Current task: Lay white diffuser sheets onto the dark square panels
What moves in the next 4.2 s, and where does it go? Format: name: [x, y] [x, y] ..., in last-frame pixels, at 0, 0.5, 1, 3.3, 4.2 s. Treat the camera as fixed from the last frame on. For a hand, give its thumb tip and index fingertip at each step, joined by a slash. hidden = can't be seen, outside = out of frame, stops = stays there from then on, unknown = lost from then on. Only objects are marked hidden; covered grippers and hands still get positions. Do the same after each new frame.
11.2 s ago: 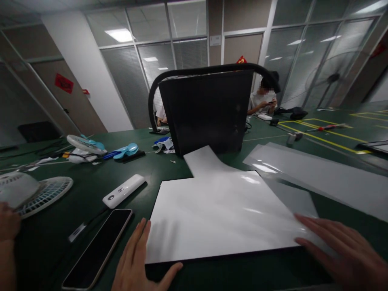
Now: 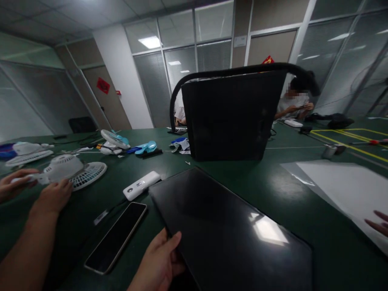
dark rectangular panel: [227, 233] [210, 227] [211, 221] [254, 222] [254, 222]
frosted diffuser sheet: [294, 171] [262, 200] [238, 222] hidden hidden

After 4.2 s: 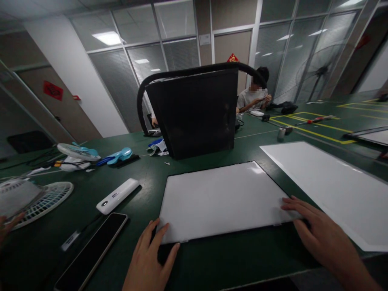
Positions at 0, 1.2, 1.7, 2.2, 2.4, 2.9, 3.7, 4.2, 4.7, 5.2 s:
opaque white sheet: [330, 184] [330, 184] [330, 184] [330, 184] [330, 184] [330, 184] [330, 184] [296, 190] [269, 194] [237, 207]
glossy translucent film sheet: hidden hidden [220, 211] [219, 224] [217, 221] [218, 213] [221, 201] [225, 200] [225, 200] hidden

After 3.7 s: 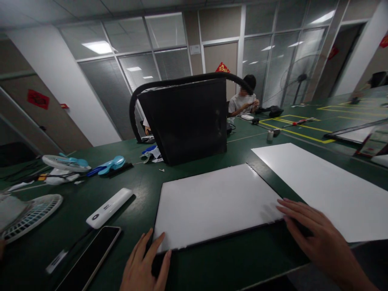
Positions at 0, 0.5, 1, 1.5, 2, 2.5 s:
opaque white sheet: [321, 182] [285, 189] [257, 195] [226, 210] [219, 206] [218, 205]
left hand: [164, 254]/[163, 235] [166, 253]/[166, 237] [163, 252]/[157, 231] [164, 251]/[164, 236] [163, 253]/[164, 239] [165, 251]/[165, 234]

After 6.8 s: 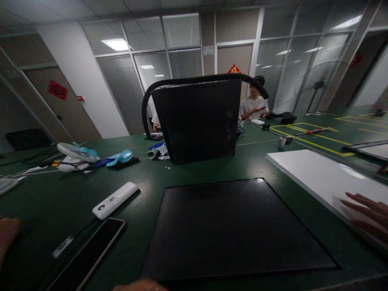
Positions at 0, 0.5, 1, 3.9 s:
dark rectangular panel: [230, 226] [227, 218] [165, 202] [221, 240]
glossy translucent film sheet: hidden hidden [350, 189] [221, 207]

